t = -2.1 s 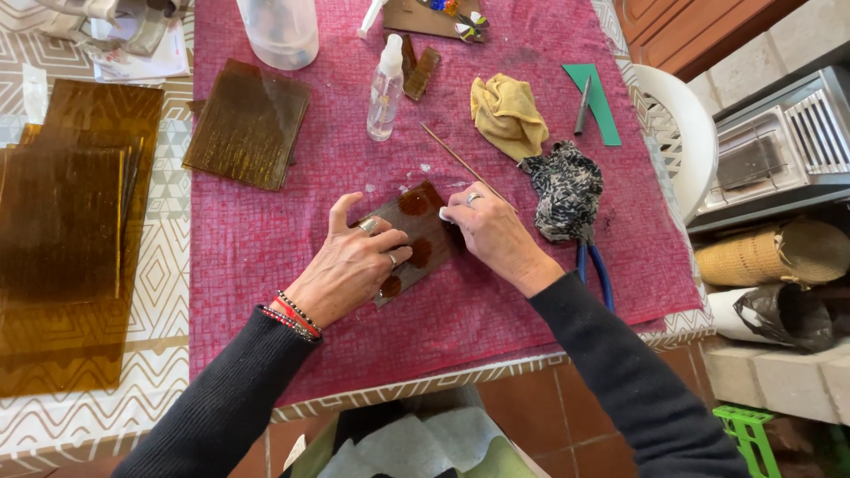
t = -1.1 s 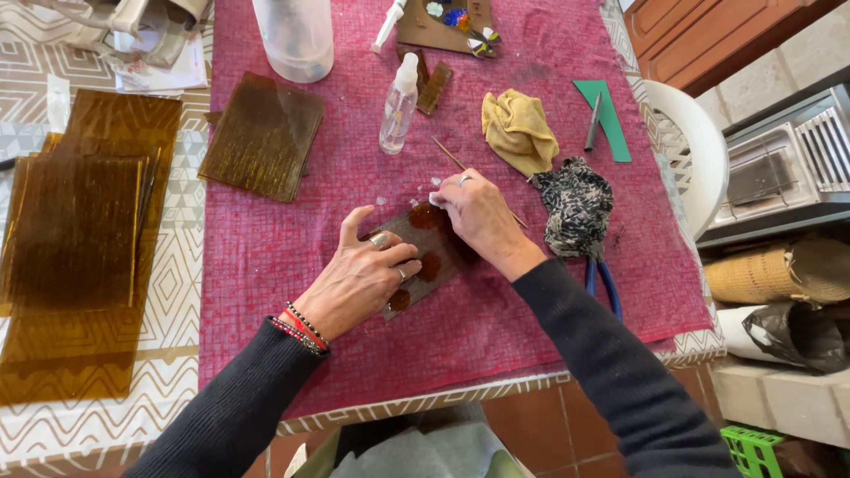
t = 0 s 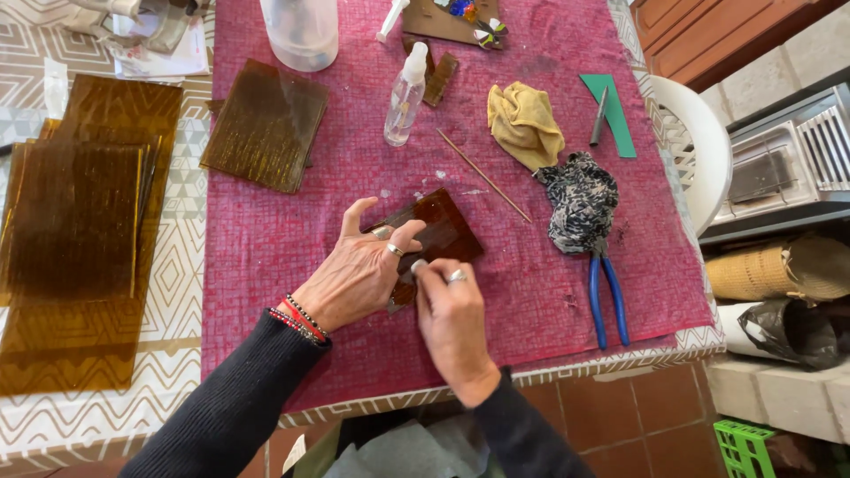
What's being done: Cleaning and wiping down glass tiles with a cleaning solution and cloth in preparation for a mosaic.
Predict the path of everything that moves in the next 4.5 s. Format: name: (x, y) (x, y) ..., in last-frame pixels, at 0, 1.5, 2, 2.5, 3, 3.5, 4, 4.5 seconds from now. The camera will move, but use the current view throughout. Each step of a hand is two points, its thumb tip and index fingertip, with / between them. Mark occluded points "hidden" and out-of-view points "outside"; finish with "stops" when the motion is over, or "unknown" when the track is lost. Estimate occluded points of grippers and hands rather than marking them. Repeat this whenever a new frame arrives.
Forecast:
white cotton wad: (418, 267) (463, 230) (456, 218) (453, 213) (464, 237) (455, 215) (489, 239) (477, 246)
right hand: (431, 269)/(429, 257) (473, 234)/(466, 227) (469, 227)/(461, 219) (460, 220)/(455, 214) (474, 244)/(464, 240) (464, 219)/(455, 216) (503, 245)/(492, 239) (491, 249)/(477, 246)

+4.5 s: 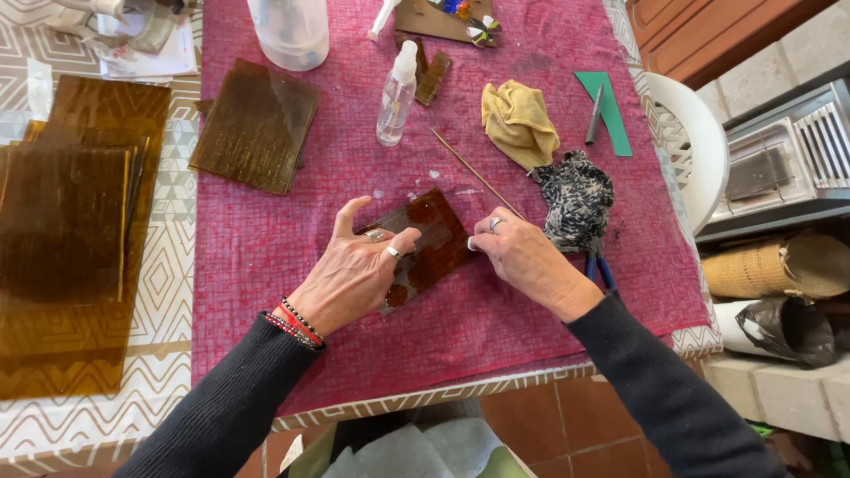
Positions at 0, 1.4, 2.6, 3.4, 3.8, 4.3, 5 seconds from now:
white cotton wad: (471, 243) (451, 227) (384, 282) (412, 237) (393, 215) (313, 248) (476, 250)
left hand: (385, 251)/(411, 230) (384, 256)/(407, 233) (312, 265)/(326, 207) (269, 241)/(272, 185) (267, 242)/(269, 183) (268, 242)/(268, 185) (275, 249)/(287, 196)
right hand: (486, 246)/(472, 243) (475, 237)/(461, 233) (410, 270)/(408, 263) (441, 231)/(440, 225) (414, 215)/(414, 209) (340, 248)/(338, 242) (486, 236)/(491, 235)

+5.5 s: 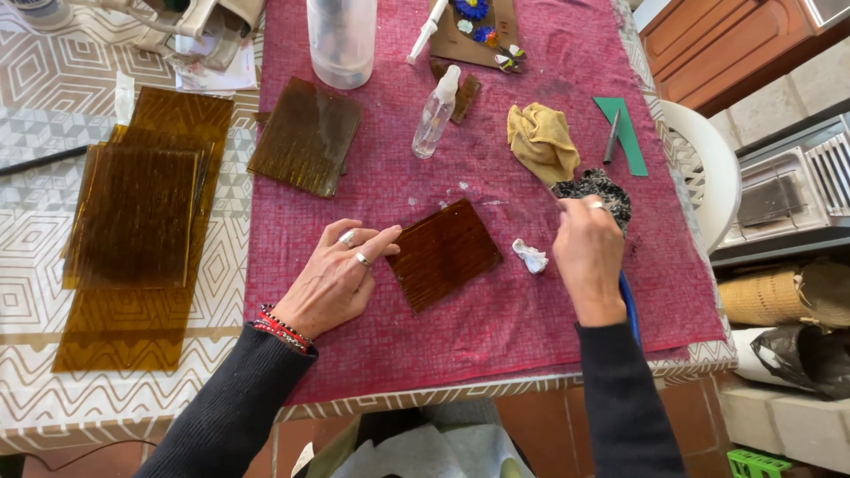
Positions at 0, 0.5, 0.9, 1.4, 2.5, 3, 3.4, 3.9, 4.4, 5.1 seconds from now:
small amber glass tile: (442, 254) (442, 254) (442, 254) (442, 254) (442, 254) (442, 254) (442, 254) (442, 254) (442, 254) (461, 256)
white cotton wad: (530, 256) (530, 256) (530, 256) (530, 256) (524, 253) (397, 244) (397, 238) (421, 251) (486, 236) (411, 313)
thin wooden skewer: (558, 202) (542, 230) (539, 231) (540, 234) (535, 188) stops
left hand: (363, 268)/(394, 223) (364, 263)/(392, 213) (364, 266)/(393, 216) (365, 267)/(393, 217) (344, 243)/(352, 189) (341, 243)/(347, 188) (339, 247)/(347, 190) (335, 244)/(346, 189) (336, 245)/(346, 190) (397, 259)/(401, 226)
right hand: (562, 211)/(560, 203) (485, 214)/(491, 216) (481, 217)/(488, 220) (484, 218)/(488, 222) (529, 265)/(525, 250) (417, 249)/(412, 238) (421, 254)/(409, 236) (429, 266)/(419, 250) (483, 246)/(479, 234) (424, 318)/(414, 299)

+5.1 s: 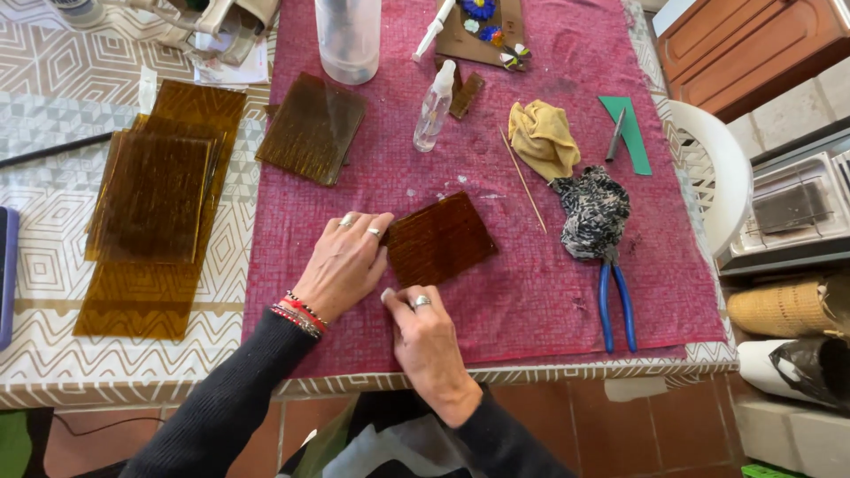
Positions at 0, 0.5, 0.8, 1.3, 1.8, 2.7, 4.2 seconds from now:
small amber glass tile: (438, 243) (438, 247) (443, 242) (459, 242) (452, 255) (450, 264) (450, 264)
white cotton wad: (388, 296) (513, 250) (524, 230) (541, 256) (542, 258) (457, 293) (457, 236)
left hand: (382, 249)/(386, 217) (416, 287)/(389, 228) (416, 287)/(391, 226) (429, 251)/(424, 233) (452, 320)/(453, 299) (397, 276)/(399, 265) (367, 265)/(397, 206)
right hand: (408, 306)/(398, 288) (520, 255)/(522, 243) (521, 244)/(511, 233) (554, 256)/(549, 240) (555, 258)/(553, 242) (484, 285)/(467, 278) (459, 254)/(443, 243)

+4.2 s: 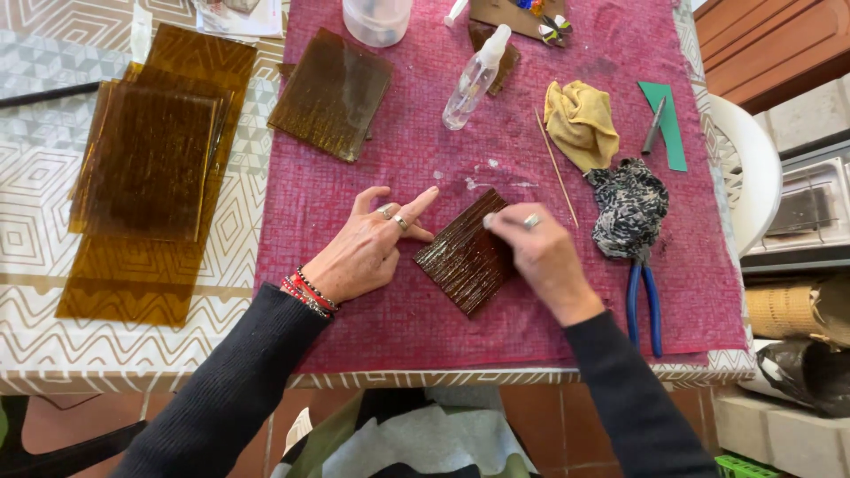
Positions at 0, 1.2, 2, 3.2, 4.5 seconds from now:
white cotton wad: (490, 220) (447, 261) (498, 266) hidden (600, 243)
thin wooden skewer: (556, 167) (556, 167) (556, 167) (556, 167) (591, 305)
left hand: (391, 245)/(431, 184) (355, 209)/(361, 139) (354, 210)/(368, 144) (406, 260)/(445, 210) (423, 266)/(444, 226)
right hand: (492, 241)/(475, 228) (476, 270)/(457, 257) (503, 275)/(493, 262) (572, 205)/(570, 204) (533, 270)/(546, 279)

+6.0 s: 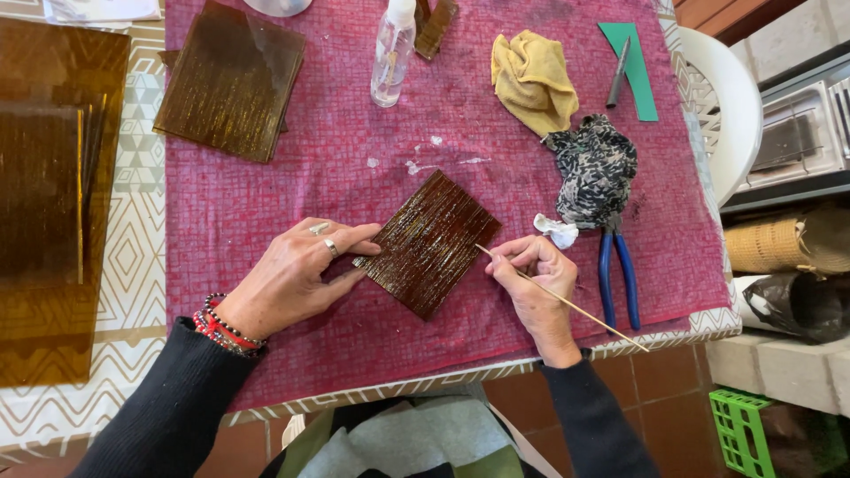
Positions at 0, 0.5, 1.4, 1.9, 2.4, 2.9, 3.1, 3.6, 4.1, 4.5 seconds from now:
white cotton wad: (556, 231) (556, 231) (556, 231) (538, 233) (464, 236) (467, 236) (423, 279) (534, 248) (540, 242) (545, 238)
thin wooden skewer: (562, 297) (562, 297) (541, 171) (476, 143) (476, 143) (476, 143) (476, 143) (476, 143) (472, 156) (507, 152)
left hand: (362, 273)/(379, 223) (362, 273)/(378, 225) (357, 276)/(372, 221) (325, 231)/(335, 196) (321, 229)/(333, 194) (342, 253)/(358, 209) (351, 265)/(364, 218) stops
right hand: (498, 256)/(512, 267) (499, 256)/(515, 267) (532, 175)/(546, 155) (542, 232)/(542, 217) (487, 236)/(472, 224) (476, 238)/(469, 228) (436, 280)/(424, 267) (536, 250)/(529, 245) (522, 176)/(524, 173) (545, 180)/(552, 188)

